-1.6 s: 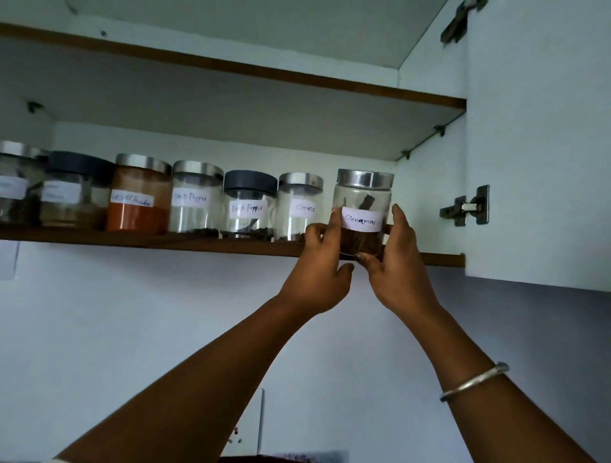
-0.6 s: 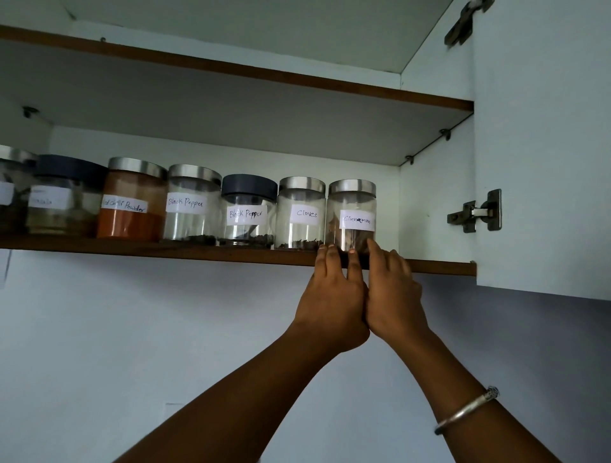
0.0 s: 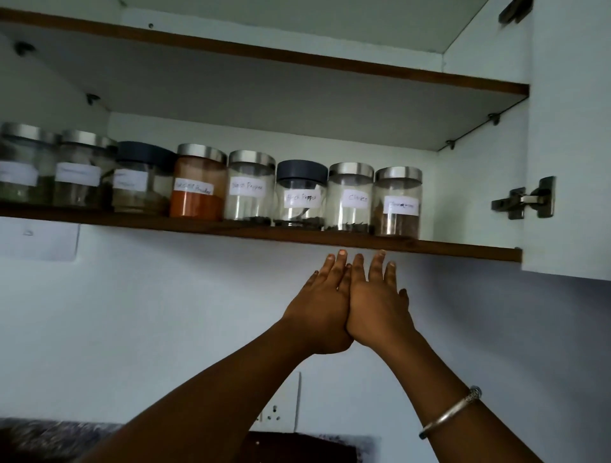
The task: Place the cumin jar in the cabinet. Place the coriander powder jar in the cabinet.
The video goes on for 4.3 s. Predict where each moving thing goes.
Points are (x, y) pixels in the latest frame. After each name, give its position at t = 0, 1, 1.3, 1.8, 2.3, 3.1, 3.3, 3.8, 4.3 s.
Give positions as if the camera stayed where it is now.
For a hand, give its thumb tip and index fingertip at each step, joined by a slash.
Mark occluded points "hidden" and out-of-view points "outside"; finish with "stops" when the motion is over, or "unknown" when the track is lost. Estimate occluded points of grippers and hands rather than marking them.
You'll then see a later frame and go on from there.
left hand: (361, 329)/(356, 257) outside outside outside outside outside outside outside outside
right hand: (340, 311)/(359, 250) outside outside outside outside outside outside outside outside

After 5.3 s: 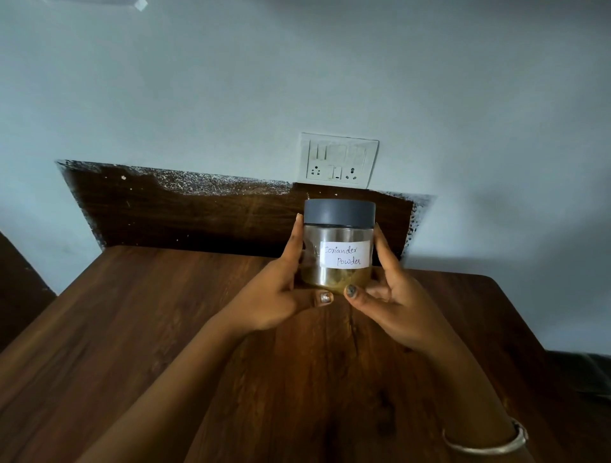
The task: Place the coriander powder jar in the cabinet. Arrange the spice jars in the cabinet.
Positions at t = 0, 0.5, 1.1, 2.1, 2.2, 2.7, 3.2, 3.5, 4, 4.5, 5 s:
dark-lidded coriander powder jar: (338, 246) (343, 231) (391, 207) outside outside outside outside outside outside hidden hidden
left hand: (328, 296)/(296, 211) (330, 276)/(308, 202) (369, 255)/(355, 184) outside outside outside outside (601, 27)/outside outside outside outside
right hand: (344, 293)/(372, 219) (353, 279)/(385, 209) (401, 256)/(438, 186) outside outside outside outside (593, 1)/outside outside outside outside

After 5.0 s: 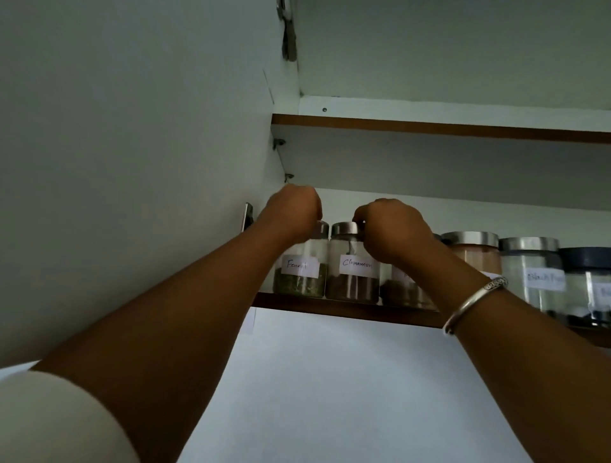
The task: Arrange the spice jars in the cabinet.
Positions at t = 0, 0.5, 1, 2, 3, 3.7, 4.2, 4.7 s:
steel-lidded fennel jar: (302, 261) (301, 266) (299, 269) (301, 273) hidden (302, 259) stops
steel-lidded cinnamon jar: (353, 264) (341, 268) (334, 270) (329, 273) hidden (327, 255) stops
dark-lidded garam masala jar: (405, 284) (405, 284) (405, 284) (405, 284) (411, 271) (385, 276) (375, 276) (374, 275)
steel-lidded red chilli powder jar: (473, 260) (473, 260) (473, 260) (473, 260) (469, 276) (431, 279) (412, 279) (406, 278)
left hand: (311, 220)/(315, 214) (308, 232)/(308, 226) (306, 246)/(302, 241) (305, 253)/(306, 227) (422, 250)/(414, 242) (391, 256)/(388, 242) (391, 259)/(383, 245) (385, 260)/(385, 253)
right hand: (371, 234)/(359, 225) (343, 236)/(342, 228) (330, 247)/(332, 246) (324, 258)/(331, 223) (447, 239)/(458, 233) (420, 248)/(421, 246) (403, 260)/(411, 257) (400, 271)/(394, 261)

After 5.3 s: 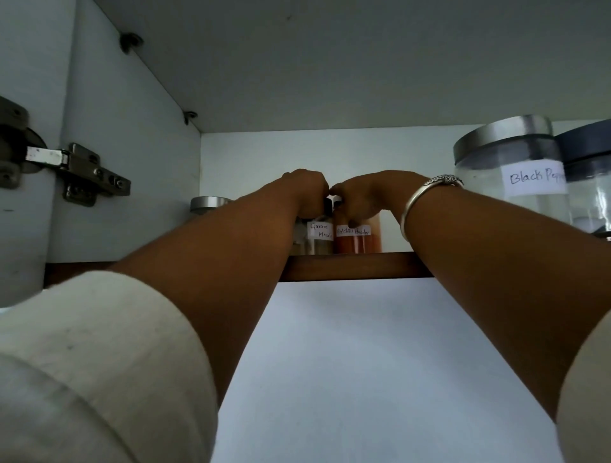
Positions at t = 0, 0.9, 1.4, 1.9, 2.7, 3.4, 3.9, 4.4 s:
steel-lidded black pepper jar: (512, 173) (512, 173) (560, 185) (527, 193) (420, 225) (424, 232) (443, 215) (443, 215)
dark-lidded black pepper jar: (588, 179) (588, 179) outside (586, 194) (468, 226) (454, 228) (455, 233) (455, 233)
left hand: (328, 202)/(323, 193) (409, 192)/(409, 142) (558, 163)/(554, 79) (504, 151)/(518, 122) (423, 199)/(424, 195) (439, 212)/(449, 192) (445, 218)/(465, 178) outside
right hand: (343, 220)/(333, 191) (445, 139)/(419, 103) outside outside/(575, 137) (472, 208)/(483, 205) (468, 215)/(443, 190) (519, 209)/(480, 171) outside

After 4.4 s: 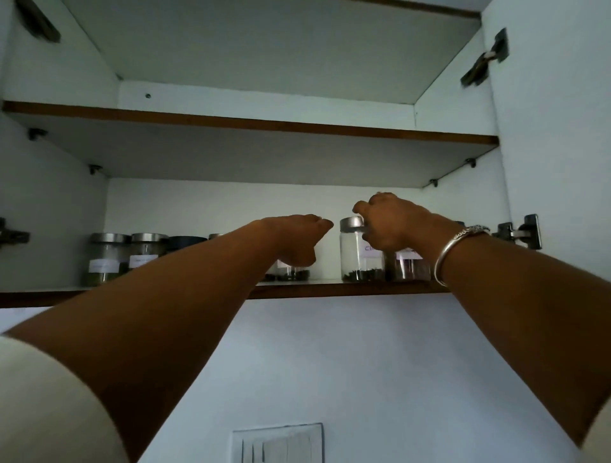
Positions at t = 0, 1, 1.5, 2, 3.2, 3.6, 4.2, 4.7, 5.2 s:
steel-lidded cinnamon jar: (409, 254) (407, 253) (376, 258) (358, 261) stops
dark-lidded coriander powder jar: (449, 250) (449, 250) (449, 250) (449, 250) (449, 250) (437, 256) (393, 260) (389, 260) (386, 260)
steel-lidded cloves jar: (362, 250) (364, 254) (341, 257) (326, 259) (339, 251) stops
left hand: (309, 253)/(332, 217) (363, 234)/(368, 223) (340, 236)/(342, 234) (327, 246)/(328, 238) (376, 259)/(363, 267) (377, 263)/(365, 276) (380, 258)/(367, 260) (380, 256)/(366, 255) (353, 252)/(350, 261)
right hand: (364, 235)/(353, 205) (406, 243)/(397, 218) (373, 244)/(369, 237) (358, 252)/(355, 249) (401, 237)/(402, 225) (407, 246)/(411, 227) (391, 249)/(377, 237) (394, 246)/(384, 242) (396, 257)/(379, 236)

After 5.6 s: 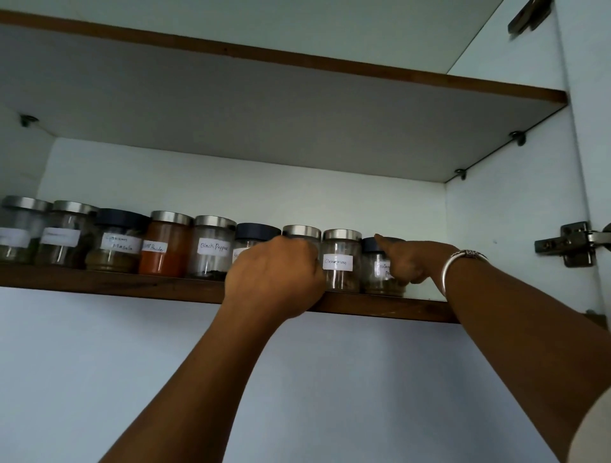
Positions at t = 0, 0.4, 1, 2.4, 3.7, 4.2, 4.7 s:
steel-lidded cinnamon jar: (341, 262) (341, 262) (341, 262) (333, 259) (294, 258) (294, 258) hidden
dark-lidded coriander powder jar: (383, 267) (383, 267) (383, 267) (361, 248) stops
dark-lidded black pepper jar: (254, 243) (254, 243) (254, 243) (254, 243) (254, 243) (245, 252) (246, 253)
steel-lidded cloves jar: (302, 238) (302, 238) (302, 238) (302, 238) (278, 249) (260, 254) (260, 254)
left hand: (315, 252)/(304, 271) (316, 251)/(304, 271) (315, 247)/(299, 268) (273, 252)/(249, 279) (283, 252)/(254, 278) (186, 245)/(171, 269) (182, 251)/(168, 273)
right hand: (403, 273)/(380, 230) (402, 276)/(377, 230) (372, 264)/(353, 214) (346, 255)/(330, 234) (284, 230)/(292, 221) (247, 235)/(249, 231) (262, 234)/(259, 224)

